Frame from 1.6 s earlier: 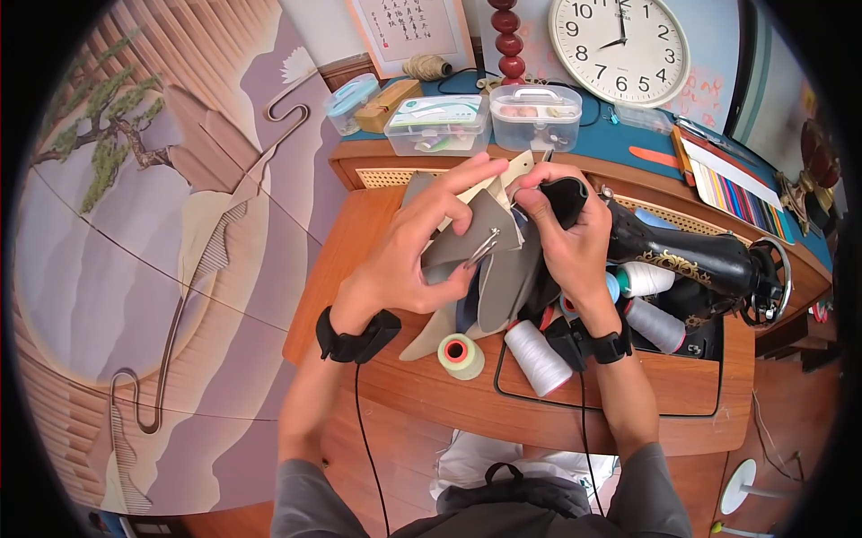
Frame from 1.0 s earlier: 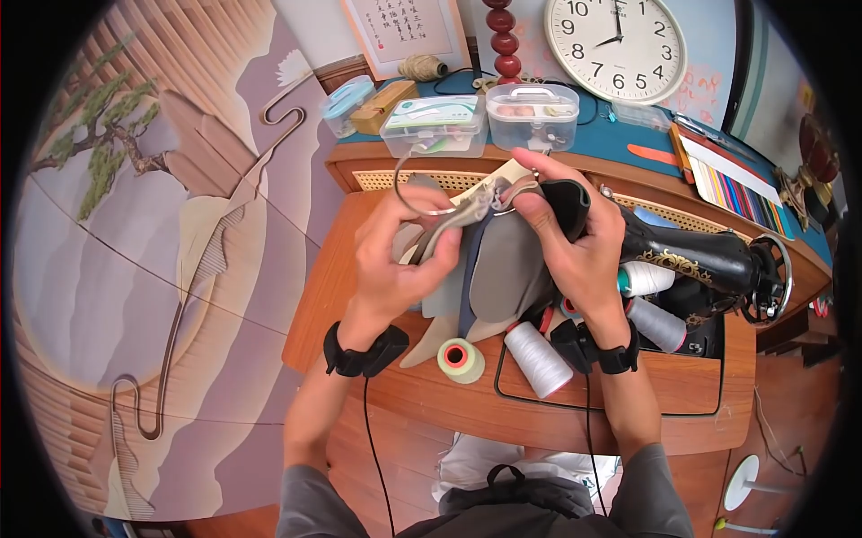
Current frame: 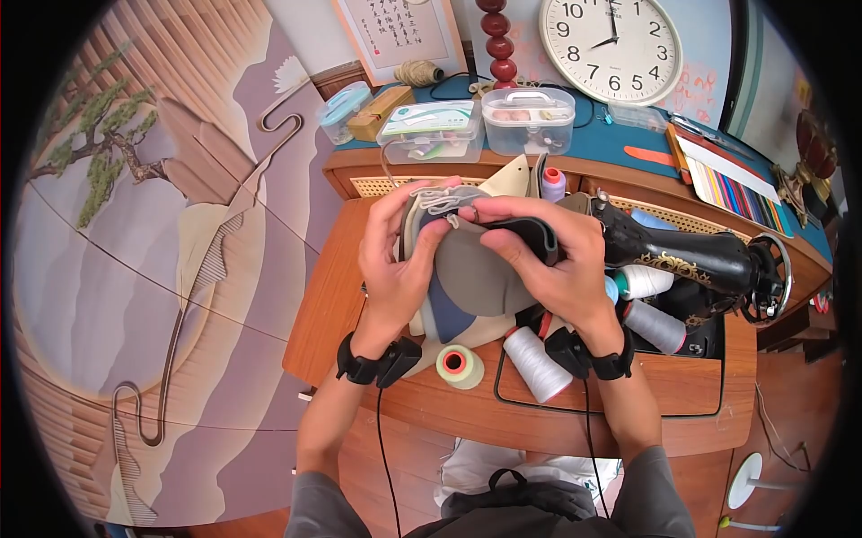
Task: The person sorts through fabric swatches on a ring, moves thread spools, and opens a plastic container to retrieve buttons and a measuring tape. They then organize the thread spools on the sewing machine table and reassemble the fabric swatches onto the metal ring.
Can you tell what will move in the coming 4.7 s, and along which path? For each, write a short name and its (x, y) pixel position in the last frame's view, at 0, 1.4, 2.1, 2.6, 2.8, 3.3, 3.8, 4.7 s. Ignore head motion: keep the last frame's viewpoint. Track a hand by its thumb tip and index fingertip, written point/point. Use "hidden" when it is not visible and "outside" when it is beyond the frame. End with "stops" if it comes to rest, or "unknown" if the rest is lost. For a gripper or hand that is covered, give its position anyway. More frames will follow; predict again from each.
bunch of grey, navy and cream fabric swatches: (471, 266) (472, 262) (477, 262) (492, 269) (493, 270) (489, 288) (494, 288) (482, 287)
metal binder ring: (415, 182) (423, 189) (449, 153) (475, 164) (480, 171) (450, 193) (456, 206) (445, 218)
left hand: (447, 221)/(421, 184) (433, 215)/(431, 185) (448, 195)/(457, 176) (456, 198)/(450, 194) (469, 198)/(465, 196) (447, 207)/(449, 207) (458, 221)/(457, 219) (435, 230)/(440, 230)
right hand: (482, 240)/(478, 202) (533, 208)/(530, 178) (472, 228)/(477, 193) (512, 195)/(510, 176) (522, 185)/(530, 173) (479, 251)/(496, 228) (482, 230)/(487, 219) (489, 226)/(492, 195)

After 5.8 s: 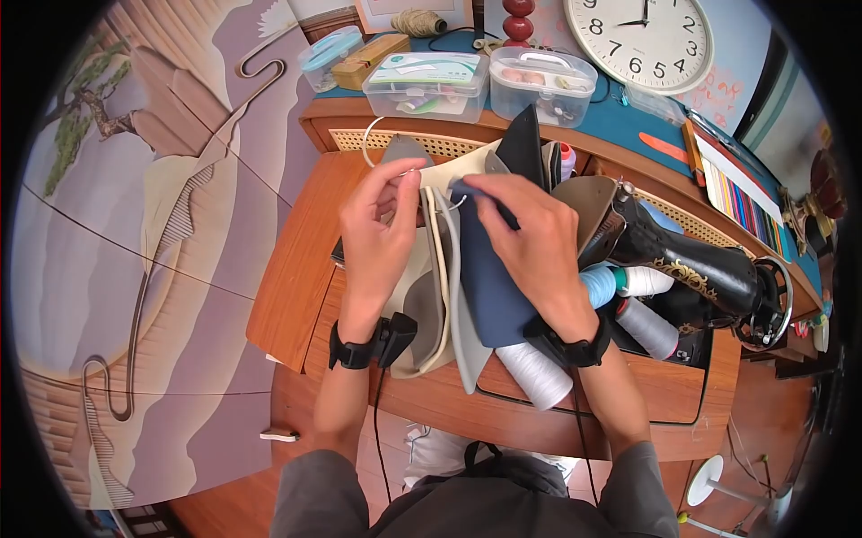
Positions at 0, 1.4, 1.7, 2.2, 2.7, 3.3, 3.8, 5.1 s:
bunch of grey, navy and cream fabric swatches: (465, 276) (479, 282) (480, 285) (484, 279) (484, 279) (468, 284) (475, 289) (475, 289)
metal binder ring: (407, 164) (428, 154) (447, 143) (393, 184) (388, 170) (357, 231) (464, 199) (617, 346)
bunch of grey, blue and brown fabric swatches: (393, 161) (393, 161) (393, 161) (393, 161) (393, 161) (393, 161) (393, 161) (380, 205)
left hand: (410, 175)/(418, 164) (452, 168)/(454, 160) (468, 171)/(470, 157) (425, 196)/(396, 159) (396, 185)/(388, 157) (350, 231)/(346, 215) (471, 226)/(466, 202) (390, 185)/(363, 192)
right hand: (481, 206)/(479, 171) (474, 216)/(477, 185) (479, 213)/(479, 181) (466, 221)/(479, 205) (508, 203)/(514, 168) (489, 275)/(495, 248) (484, 221)/(476, 190) (620, 381)/(622, 360)

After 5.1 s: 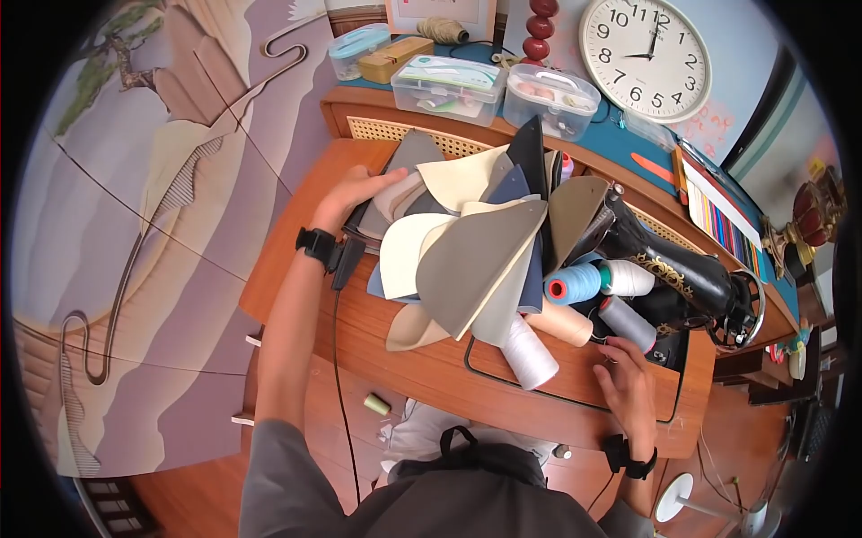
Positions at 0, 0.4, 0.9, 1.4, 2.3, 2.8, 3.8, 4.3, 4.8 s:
bunch of grey, blue and brown fabric swatches: (393, 188) (390, 191) (342, 173) (377, 228) (423, 244) (436, 242) (415, 229) stops
metal binder ring: hidden hidden (362, 116) (438, 187) (443, 217) (457, 218) (462, 218) (466, 215) (469, 214)
left hand: (406, 171)/(375, 177) (403, 166)/(383, 169) (354, 192)/(324, 155) (430, 191)/(419, 169) (451, 215)/(449, 206) (438, 201)/(441, 211) (426, 225)/(413, 192) (438, 224)/(417, 189) (437, 225)/(412, 189)
right hand: (603, 367)/(606, 347) (567, 350)/(568, 326) (476, 326)/(476, 283) (477, 251)/(477, 228) (469, 229)/(466, 231) (478, 226)/(468, 235) (475, 226)/(473, 218) (478, 224)/(475, 217) (479, 228)/(482, 216)

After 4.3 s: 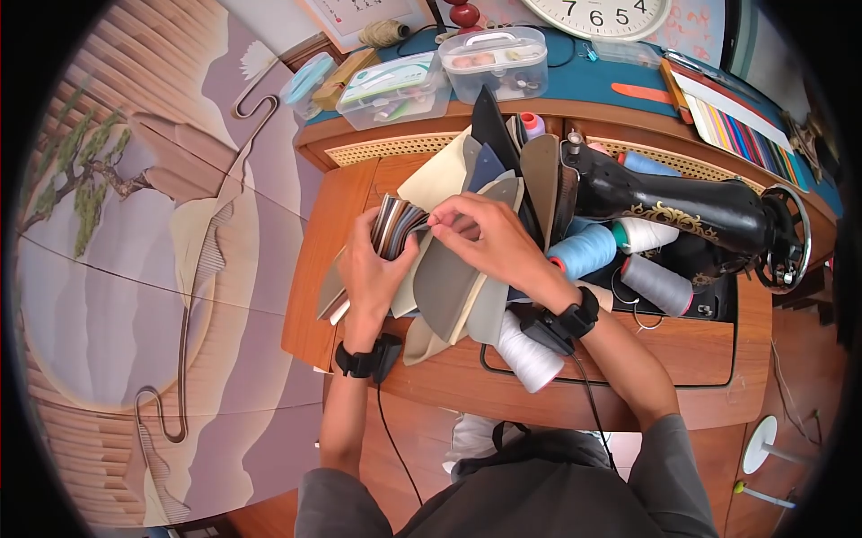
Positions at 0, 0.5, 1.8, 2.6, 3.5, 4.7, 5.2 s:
bunch of grey, blue and brown fabric swatches: (384, 249) (383, 250) (388, 267) (388, 273) (379, 253) (390, 268) (393, 270)
metal binder ring: (426, 223) (428, 220) (422, 198) (412, 208) (404, 188) (388, 212) (404, 214)
left hand: (412, 235)/(381, 209) (411, 237)/(376, 211) (394, 236)/(388, 213) (391, 233)/(397, 179) (360, 206)/(355, 174) (353, 204)/(370, 183) (381, 193)/(397, 168)
right hand: (439, 229)/(437, 221) (442, 232)/(445, 217) (450, 217)/(439, 197) (450, 222)/(432, 202) (411, 204)/(423, 172) (418, 226)/(421, 212) (428, 236)/(431, 223)

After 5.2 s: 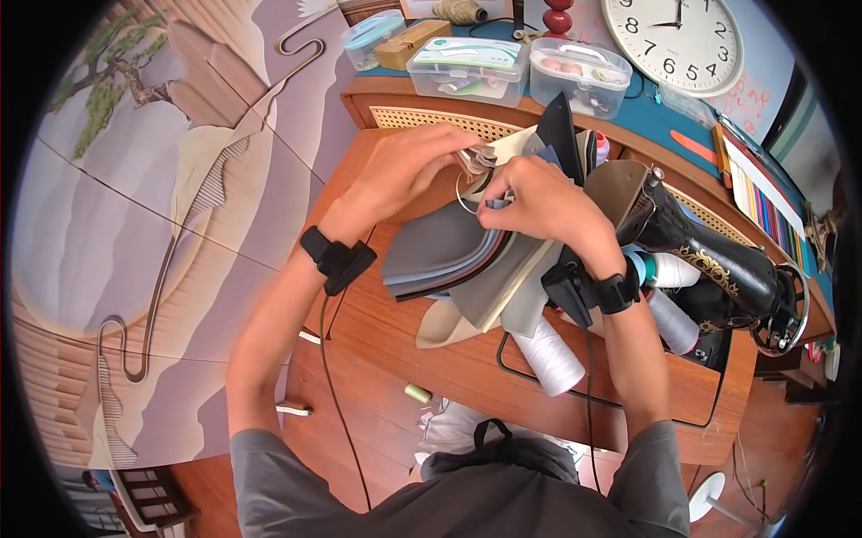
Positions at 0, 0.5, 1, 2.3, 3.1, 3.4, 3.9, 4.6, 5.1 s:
bunch of grey, blue and brown fabric swatches: (442, 245) (446, 244) (450, 243) (460, 207) (459, 210) (458, 229) (457, 238) (455, 238) (441, 219)
metal binder ring: (469, 191) (486, 181) (509, 172) (469, 155) (477, 143) (505, 195) (521, 195) (514, 189) (481, 177)
left hand: (450, 162)/(478, 142) (380, 107)/(380, 73) (488, 221)/(480, 191) (487, 200)/(466, 168) (489, 211)/(473, 173) (491, 237)/(489, 199) (492, 249)/(491, 211) (499, 247)/(484, 206) (472, 210)/(457, 179)
right hand: (489, 220)/(492, 208) (503, 211)/(505, 204) (508, 185)/(512, 153) (511, 172)/(512, 162) (504, 185)/(500, 179) (515, 158)/(495, 154) (506, 177)/(498, 173) (495, 180)/(489, 176) (500, 174)/(491, 164)

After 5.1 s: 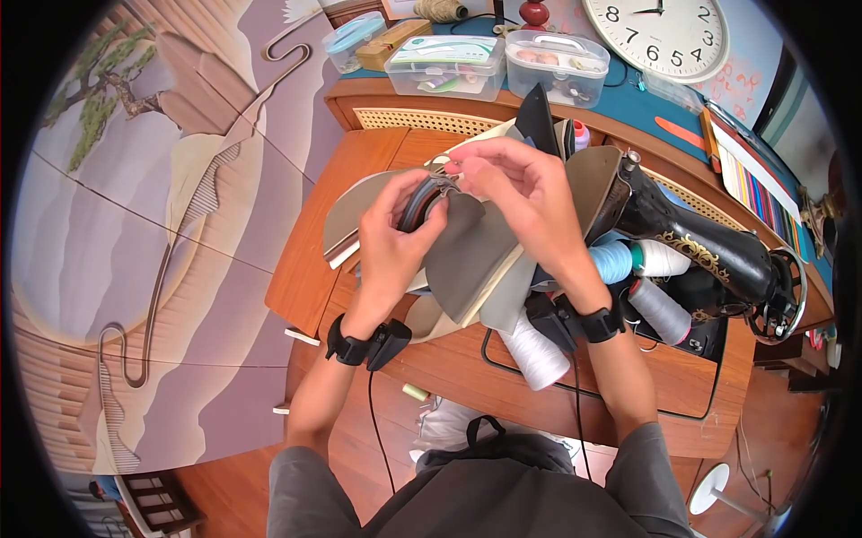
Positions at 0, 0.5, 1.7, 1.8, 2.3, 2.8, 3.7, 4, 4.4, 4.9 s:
bunch of grey, blue and brown fabric swatches: (420, 215) (429, 235) (449, 228) (456, 238) (357, 155) (407, 188) (431, 206) (431, 206) (431, 206) hidden
metal binder ring: (451, 171) (466, 186) (625, 302) (632, 309) stops
white thread spool with red core: (535, 352) (535, 352) (535, 352) (535, 352) (542, 349) (662, 381) (645, 357) stops
clear plastic box with white and teal label: (446, 67) (446, 67) (446, 67) (446, 67) (446, 67) (446, 67) (454, 62) (441, 59) (383, 130) (425, 207)
left hand: (445, 204)/(429, 175) (455, 227)/(459, 195) (495, 195)/(464, 151) (506, 220)/(480, 182) (336, 96)/(338, 98) (500, 208)/(499, 178) (441, 95)/(425, 55) (432, 76)/(410, 48) (358, 176)/(328, 134) (416, 292)/(395, 244)
right hand: (463, 166)/(457, 156) (478, 170)/(465, 156) (649, 299)/(648, 275) (651, 301)/(651, 277) (547, 390)/(561, 333) (637, 408)/(671, 358) (631, 389)/(685, 346) (665, 395)/(720, 364) (533, 391)/(570, 291) (450, 226)/(512, 171)

